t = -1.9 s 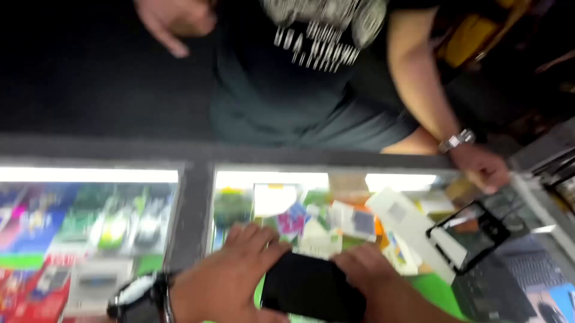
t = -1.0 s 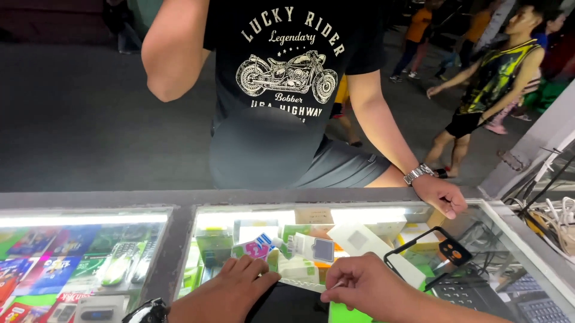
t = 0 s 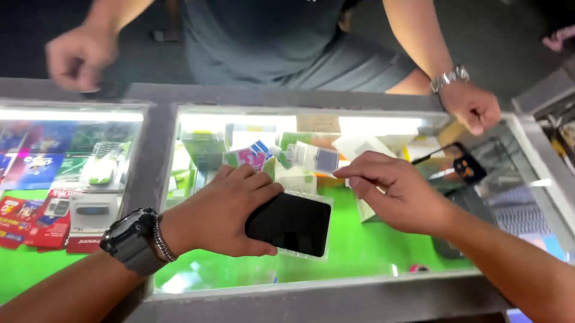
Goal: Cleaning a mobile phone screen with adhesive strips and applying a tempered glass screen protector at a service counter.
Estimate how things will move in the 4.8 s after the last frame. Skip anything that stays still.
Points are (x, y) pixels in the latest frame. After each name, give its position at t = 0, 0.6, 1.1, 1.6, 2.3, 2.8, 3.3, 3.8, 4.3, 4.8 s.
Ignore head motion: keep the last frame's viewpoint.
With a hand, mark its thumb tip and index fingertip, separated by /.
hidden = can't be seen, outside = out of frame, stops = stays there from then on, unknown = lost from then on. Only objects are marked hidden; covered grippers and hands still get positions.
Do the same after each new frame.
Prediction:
small white cleaning wipe: (341, 179) (333, 208) (332, 211) (327, 214) (324, 229) (320, 242) (317, 252) (320, 242) (318, 249) (320, 247)
right hand: (354, 179)/(334, 174) (333, 208)/(331, 209) (332, 211)/(325, 215) (325, 218)/(329, 211) (325, 232)/(330, 236) (327, 245)/(329, 250) (325, 257)/(326, 259) (325, 244)/(328, 250) (329, 252)/(328, 257) (328, 249)/(327, 252)

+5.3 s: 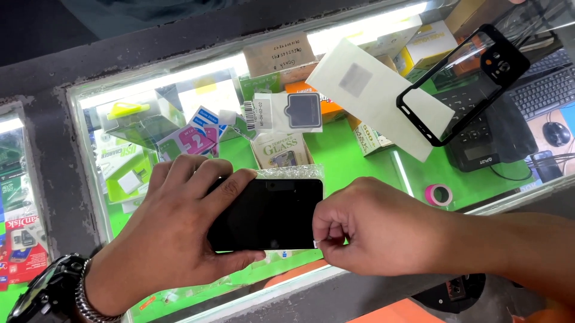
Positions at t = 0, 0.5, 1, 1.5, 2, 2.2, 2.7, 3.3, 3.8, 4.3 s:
black smartphone: (254, 214) (254, 215) (255, 215) (254, 214) (254, 215) (253, 218) (256, 220) (252, 220) (248, 224) (250, 229)
small white cleaning wipe: (316, 243) (317, 239) (316, 240) (316, 240) (318, 220) (316, 217) (321, 229) (316, 208) hidden hidden
left hand: (264, 259)/(253, 177) (262, 259)/(251, 179) (263, 260)/(252, 178) (263, 257)/(252, 179) (265, 257)/(264, 178) (296, 277)/(310, 225) (310, 272)/(312, 240) (310, 269)/(317, 217) (320, 257)/(314, 243) (308, 241)/(317, 219)
right hand: (331, 243)/(328, 251) (331, 237)/(329, 246) (331, 240)/(331, 249) (331, 240)/(331, 248) (321, 221)/(325, 225) (318, 221)/(327, 216) (322, 188)/(301, 182) (310, 188)/(300, 181) (311, 182)/(303, 177) (311, 183)/(305, 177)

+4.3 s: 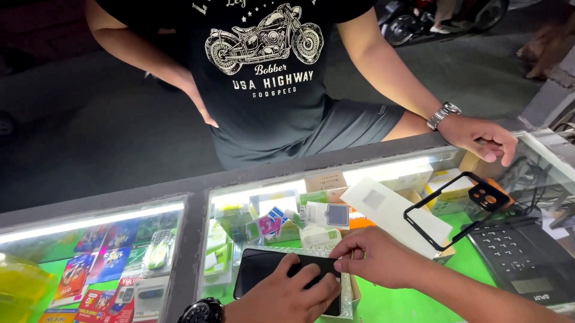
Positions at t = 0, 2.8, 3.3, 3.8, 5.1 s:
right hand: (335, 265)/(333, 262) (334, 268)/(335, 268) (333, 269)/(334, 270) (329, 269)/(334, 270) (338, 272)/(341, 277)

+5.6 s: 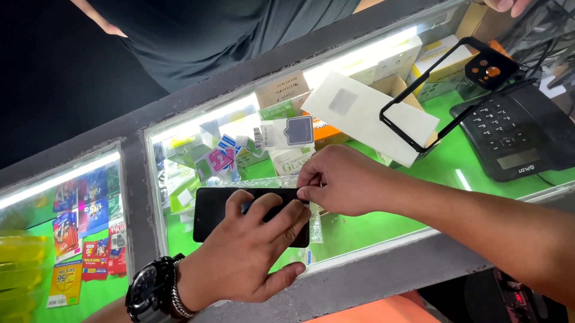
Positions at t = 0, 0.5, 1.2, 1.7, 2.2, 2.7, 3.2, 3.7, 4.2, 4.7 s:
small white cleaning wipe: hidden hidden hidden (227, 203) (257, 210) (275, 201) (296, 192) (294, 197) (296, 202) (292, 223)
left hand: (302, 268)/(307, 210) (301, 268)/(306, 215) (295, 294)/(300, 246) (224, 247)/(228, 208) (254, 266)/(259, 218) (282, 261)/(289, 224) (225, 255)/(224, 192) (214, 252)/(213, 190) stops
right hand: (301, 193)/(305, 202) (302, 193)/(307, 204) (302, 195)/(308, 204) (302, 184)/(299, 192) (299, 180)/(294, 184) (294, 212)/(286, 211) (301, 196)/(292, 188) (298, 196)/(291, 199) (299, 204)/(304, 204) (295, 222)/(298, 228)

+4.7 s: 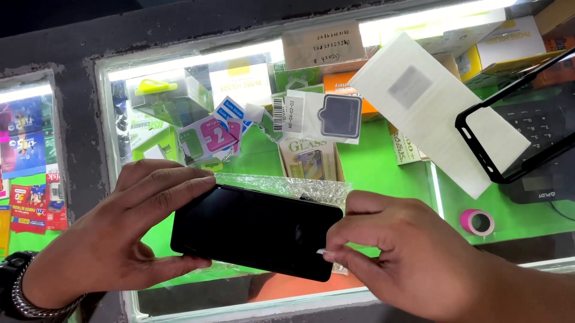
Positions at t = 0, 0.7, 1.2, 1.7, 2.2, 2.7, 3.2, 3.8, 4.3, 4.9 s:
black smartphone: (256, 231) (257, 232) (261, 232) (290, 226) (293, 224) (291, 220) (297, 234) stops
small white cleaning wipe: (323, 252) (334, 225) (330, 230) (345, 208) (257, 215) (197, 257) hidden hidden (267, 29) (284, 21)
blue and white adhesive sticker sheet: (231, 111) (231, 111) (231, 111) (231, 111) (231, 111) (231, 111) (231, 111) (224, 118) (219, 115) (220, 126)
pink wipe packet: (217, 135) (217, 135) (217, 135) (217, 135) (217, 135) (217, 135) (217, 135) (208, 114) (196, 97) (165, 96)
left hand: (204, 270)/(210, 184) (205, 272)/(211, 184) (195, 264)/(195, 180) (204, 308)/(203, 196) (209, 286)/(192, 201) (204, 285)/(185, 211) (209, 309)/(202, 223) (195, 143)/(200, 126) (170, 114)/(175, 108) (200, 157)/(206, 146)
right hand: (328, 252)/(330, 259) (347, 232)/(346, 232) (341, 233)/(338, 234) (355, 212)/(341, 206) (248, 220)/(255, 218) (195, 258)/(202, 256) (284, 103)/(285, 88) (233, 118)/(216, 103) (235, 132)/(247, 125) (233, 150)/(236, 115)

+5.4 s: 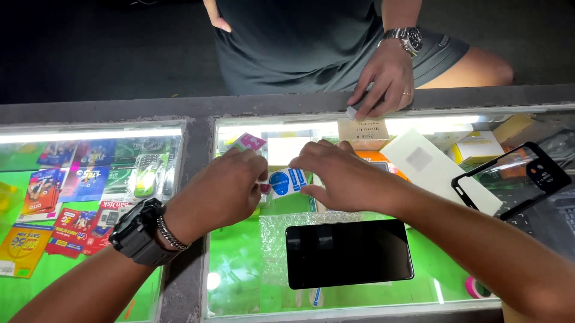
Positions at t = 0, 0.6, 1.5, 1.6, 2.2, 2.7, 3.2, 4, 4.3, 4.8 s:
black smartphone: (349, 254) (349, 254) (355, 263) (354, 262) (315, 243) (322, 238) (329, 238) (332, 244) (336, 247) (363, 262)
blue and white adhesive sticker sheet: (287, 181) (297, 169) (451, 159) (449, 158) (410, 263) (443, 273) (433, 253) (425, 225) (408, 227) (405, 225)
clear bubble wrap sleeve: (317, 249) (317, 249) (348, 264) (354, 266) (329, 264) (335, 245) stops
left hand: (257, 187)/(258, 186) (287, 185)/(280, 171) (397, 264)/(405, 286) (394, 261)/(405, 269) (282, 253)/(313, 190) (308, 269)/(299, 221) (320, 273)/(309, 215) (322, 280)/(316, 219) (337, 291)/(322, 221) (418, 229)/(409, 233)
right hand: (304, 191)/(295, 173) (301, 181)/(292, 144) (461, 163)/(454, 160) (463, 165)/(454, 159) (409, 268)/(377, 245) (442, 284)/(445, 285) (436, 262)/(442, 268) (423, 229)/(412, 224) (411, 240)/(414, 251) (433, 239)/(424, 231)

